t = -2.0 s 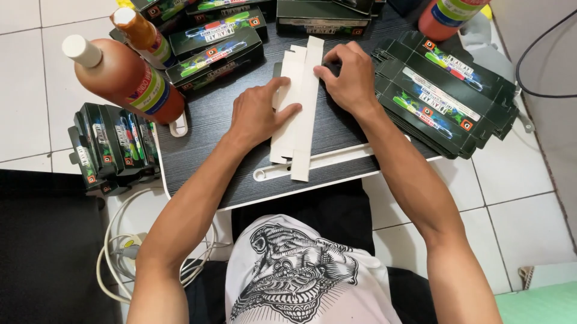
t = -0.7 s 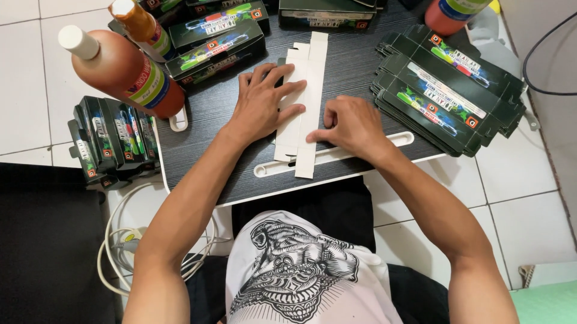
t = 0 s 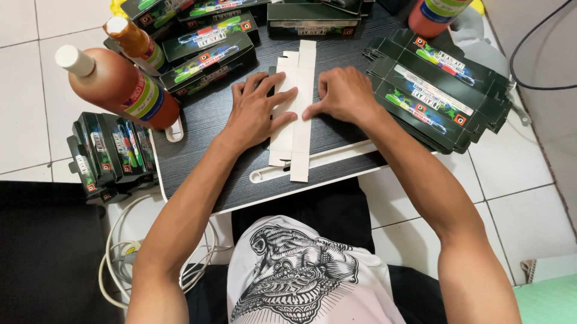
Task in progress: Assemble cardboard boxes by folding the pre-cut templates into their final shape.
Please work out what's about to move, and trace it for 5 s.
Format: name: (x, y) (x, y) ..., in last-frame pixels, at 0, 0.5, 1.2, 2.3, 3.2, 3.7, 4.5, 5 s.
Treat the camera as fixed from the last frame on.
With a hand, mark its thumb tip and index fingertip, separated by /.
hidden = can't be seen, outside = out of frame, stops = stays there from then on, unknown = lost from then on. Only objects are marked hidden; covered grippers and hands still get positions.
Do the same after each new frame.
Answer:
black and white cardboard box template: (294, 110) (294, 110) (293, 111) (300, 114) (300, 115) (299, 136) (298, 132) (303, 128)
left hand: (296, 116)/(296, 93) (294, 119)/(296, 92) (294, 121)/(294, 95) (294, 105)/(281, 62) (273, 105)/(266, 74) (286, 115)/(296, 103) (289, 118)/(292, 105) (284, 115)/(266, 120)
right hand: (304, 118)/(325, 103) (306, 64)/(336, 70) (305, 117)/(326, 115) (314, 109)/(326, 96) (321, 122)/(337, 108) (303, 97)/(302, 82) (305, 105)/(295, 98) (310, 94)/(303, 86)

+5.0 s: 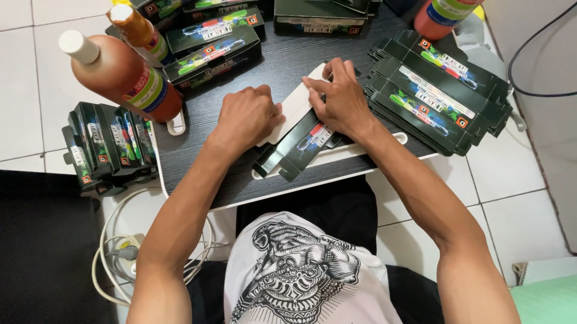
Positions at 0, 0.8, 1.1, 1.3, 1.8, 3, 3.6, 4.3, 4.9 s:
black and white cardboard box template: (301, 124) (295, 129) (298, 121) (303, 120) (300, 119) (298, 121) (299, 123) (334, 90) (318, 118)
left hand: (283, 110)/(265, 115) (274, 132)/(261, 108) (274, 132)/(259, 107) (274, 132)/(259, 108) (284, 109)/(253, 103) (282, 121)/(266, 103) (287, 108)/(281, 108) (279, 65)/(272, 48) (278, 84)/(281, 77)
right hand: (309, 90)/(303, 81) (278, 108)/(310, 71) (289, 87)/(325, 59) (303, 74)/(330, 57) (305, 70)/(326, 58) (306, 93)/(314, 69) (297, 82)/(315, 52) (353, 76)/(355, 56) (320, 77)/(333, 51)

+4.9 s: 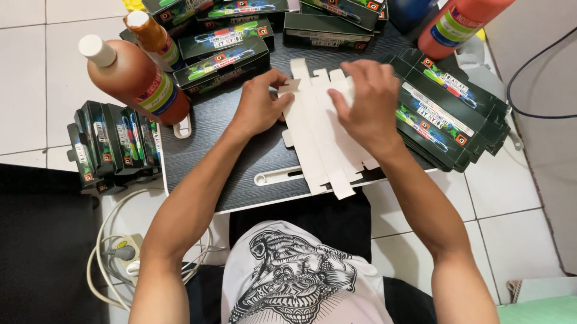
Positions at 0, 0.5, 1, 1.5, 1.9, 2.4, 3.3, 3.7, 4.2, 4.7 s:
left hand: (287, 96)/(290, 89) (298, 115)/(293, 102) (290, 111)/(288, 108) (290, 109)/(286, 108) (296, 105)/(287, 95) (274, 80)/(275, 76) (296, 105)/(295, 96) (298, 104)/(293, 96) (308, 114)/(293, 101) (309, 106)/(301, 100)
right hand: (329, 91)/(343, 67) (307, 113)/(306, 90) (311, 112)/(298, 98) (310, 105)/(299, 97) (311, 105)/(305, 93) (306, 111)/(314, 83) (319, 102)/(306, 88) (316, 105)/(300, 93) (319, 100)/(307, 89) (317, 97)/(310, 89)

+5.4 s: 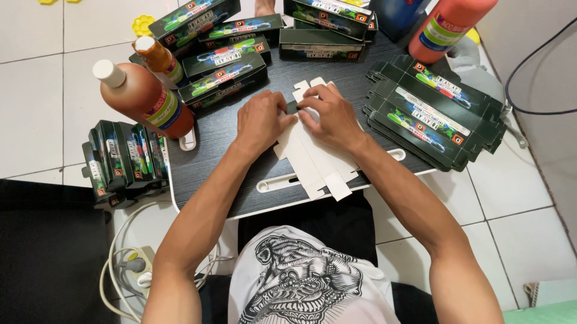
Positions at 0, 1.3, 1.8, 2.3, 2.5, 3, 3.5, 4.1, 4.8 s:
left hand: (292, 120)/(283, 112) (288, 103)/(285, 103) (282, 102)/(284, 98) (275, 96)/(276, 92) (267, 97)/(268, 86) (292, 109)/(285, 89) (289, 111)/(284, 89) (281, 107)/(281, 76) (276, 108)/(282, 80)
right hand: (301, 112)/(300, 107) (299, 100)/(291, 97) (302, 101)/(299, 91) (303, 119)/(307, 102) (305, 120)/(305, 101) (301, 123)/(305, 103) (299, 123)/(303, 93) (299, 123)/(305, 94) (299, 128)/(300, 98)

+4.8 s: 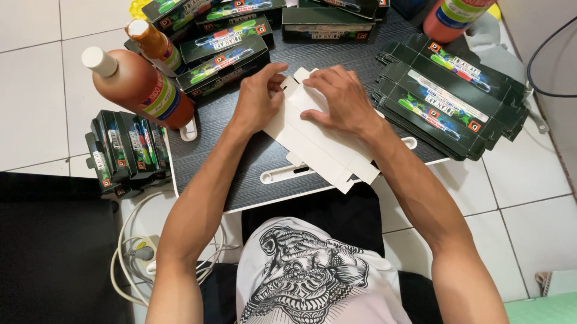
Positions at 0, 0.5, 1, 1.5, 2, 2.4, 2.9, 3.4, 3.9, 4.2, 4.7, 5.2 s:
left hand: (278, 95)/(285, 65) (276, 99)/(291, 63) (279, 101)/(295, 88) (292, 106)/(289, 110) (296, 104)/(289, 93) (287, 82)/(287, 67) (295, 84)/(290, 83) (296, 89)/(289, 67) (302, 85)/(298, 86) (295, 81)/(290, 84) (308, 93)/(296, 86) (300, 79)/(295, 85)
right hand: (303, 116)/(303, 84) (298, 116)/(297, 72) (301, 116)/(303, 92) (296, 119)/(298, 92) (296, 123)/(297, 79) (319, 82)/(330, 40) (318, 71)/(322, 48) (314, 77)/(315, 54) (314, 78)/(311, 54) (312, 78)/(307, 56) (306, 75)/(307, 78) (315, 63)/(308, 68)

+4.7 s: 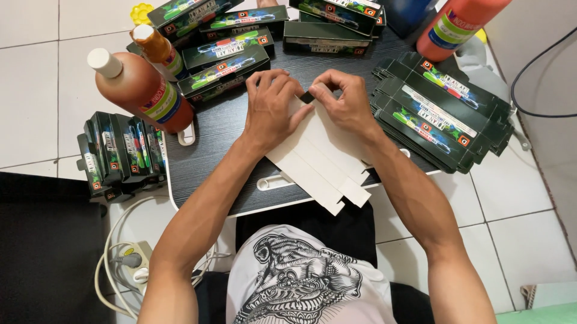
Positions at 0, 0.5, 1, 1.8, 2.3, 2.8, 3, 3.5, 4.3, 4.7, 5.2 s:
black and white cardboard box template: (316, 146) (315, 145) (317, 103) (321, 129) (310, 143) (304, 138) (299, 138) (306, 145) (296, 152) (296, 147) (291, 144)
left hand: (311, 103)/(300, 96) (305, 89)/(299, 95) (284, 70)/(249, 38) (282, 115)/(288, 87) (287, 88)/(282, 88) (293, 89)/(279, 93) (286, 89)/(280, 90) (290, 90)/(284, 96) (305, 100)/(293, 101) (309, 104)/(294, 93) (290, 80)/(282, 57)
right hand: (311, 86)/(310, 88) (319, 75)/(312, 79) (348, 62)/(361, 54) (361, 75)/(338, 76) (331, 116)/(318, 93) (321, 110)/(316, 95) (321, 115)/(319, 97) (307, 97)/(306, 93) (306, 89)/(312, 97) (309, 80)/(308, 86) (300, 104)/(301, 87)

